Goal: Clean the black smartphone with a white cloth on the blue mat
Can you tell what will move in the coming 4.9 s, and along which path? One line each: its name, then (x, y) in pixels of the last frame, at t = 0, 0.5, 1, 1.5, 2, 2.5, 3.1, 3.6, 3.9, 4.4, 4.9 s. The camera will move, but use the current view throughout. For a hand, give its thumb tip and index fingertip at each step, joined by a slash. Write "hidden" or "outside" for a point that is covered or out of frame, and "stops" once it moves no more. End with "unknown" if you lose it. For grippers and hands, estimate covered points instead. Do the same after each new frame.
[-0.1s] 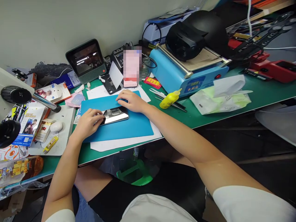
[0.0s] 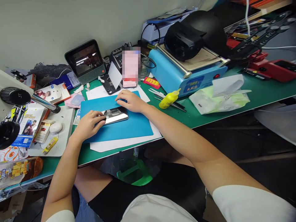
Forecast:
white cloth: hidden hidden (108, 112) (108, 110) (109, 109) (113, 118) (112, 117) (112, 114) (110, 108) (104, 112) (103, 114)
left hand: (105, 121)/(107, 120) (103, 119)/(104, 120) (111, 123)/(112, 116) (113, 125)/(115, 115) (112, 118)/(111, 112) (113, 119)/(114, 112) (108, 118)/(113, 111) (111, 118)/(115, 111) (110, 115)/(113, 110) (103, 117)/(104, 115) (101, 116)/(100, 119)

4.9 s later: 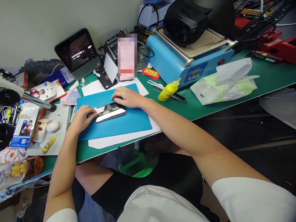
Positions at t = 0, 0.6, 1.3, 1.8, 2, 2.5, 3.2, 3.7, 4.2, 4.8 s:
white cloth: (99, 111) (100, 114) (101, 114) (100, 112) (102, 115) (101, 118) (101, 117) (87, 118) (101, 117) (99, 116)
left hand: (98, 114)/(97, 116) (100, 117)/(98, 119) (100, 117)/(97, 118) (98, 114)/(96, 116) (100, 117)/(97, 119) (100, 122)/(96, 124) (100, 120)/(95, 124) (88, 117)/(84, 120) (98, 120)/(96, 125) (99, 119)/(96, 123)

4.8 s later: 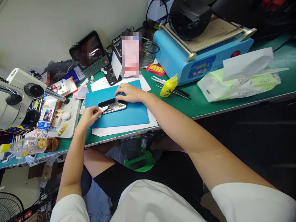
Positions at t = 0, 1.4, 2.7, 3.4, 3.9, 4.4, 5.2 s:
white cloth: (104, 109) (118, 98) (116, 103) (118, 105) (122, 106) (124, 104) (111, 113)
left hand: (103, 112)/(101, 115) (118, 109)/(123, 102) (112, 113)/(119, 105) (114, 114)/(122, 105) (117, 117)/(125, 106) (123, 119)/(128, 106) (117, 122)/(113, 109)

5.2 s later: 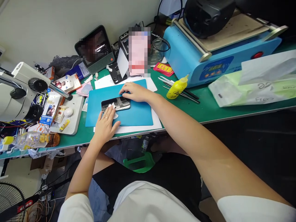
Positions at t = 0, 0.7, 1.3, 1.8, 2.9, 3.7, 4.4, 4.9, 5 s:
white cloth: (113, 111) (105, 114) (103, 103) (123, 96) (102, 111) (106, 106) (104, 101) (107, 103) (107, 105)
left hand: (119, 121)/(116, 108) (110, 120)/(105, 110) (111, 113)/(106, 103) (140, 112)/(127, 96) (113, 118)/(106, 109) (97, 105)/(99, 103) (98, 102)/(98, 104) (103, 108)/(102, 110) (103, 109)/(102, 111)
right hand: (123, 95)/(119, 96) (123, 95)/(118, 95) (123, 90)/(117, 92) (123, 90)/(117, 92) (122, 92)/(118, 95) (122, 92)/(119, 94) (119, 103)/(117, 98) stops

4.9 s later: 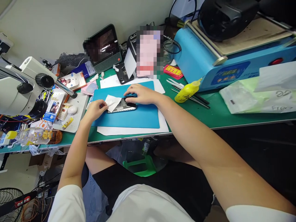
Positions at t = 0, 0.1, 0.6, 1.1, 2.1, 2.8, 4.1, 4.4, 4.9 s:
white cloth: (112, 102) (112, 104) (112, 106) (111, 104) (99, 105) (90, 103) stops
left hand: (108, 107)/(106, 109) (108, 108)/(106, 110) (107, 110)/(106, 112) (107, 110)/(106, 112) (94, 108)/(93, 110) (116, 114)/(115, 98) (112, 114)/(109, 100) (112, 114)/(110, 96) (111, 112)/(110, 95)
right hand: (126, 100)/(122, 97) (126, 100)/(122, 97) (126, 100)/(123, 97) (126, 99)/(123, 97) (128, 93)/(123, 96) (125, 101)/(125, 98) (114, 104)/(113, 103) (108, 102)/(107, 103) (106, 101)/(107, 102)

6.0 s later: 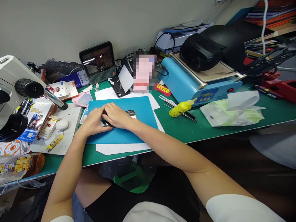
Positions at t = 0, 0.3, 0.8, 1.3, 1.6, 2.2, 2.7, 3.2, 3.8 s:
white cloth: (84, 117) (84, 117) (84, 117) (84, 117) (84, 117) (84, 117) (84, 117) (84, 117) (99, 124)
clear glass screen protector: hidden hidden hidden (120, 112) (121, 110) (118, 106) stops
left hand: (111, 127)/(110, 109) (111, 127)/(110, 107) (112, 126)/(110, 103) (112, 126)/(110, 107) (109, 114)/(109, 110) (104, 106)/(107, 110) (105, 108)/(102, 100) (105, 110)/(103, 102) (98, 122)/(98, 124)
right hand: (102, 114)/(104, 115) (102, 114)/(104, 114) (102, 112)/(103, 115) (130, 105)/(127, 106) (134, 98)/(127, 107) (132, 98)/(127, 104) (132, 98)/(127, 98) (132, 101)/(126, 96) (133, 101)/(127, 95)

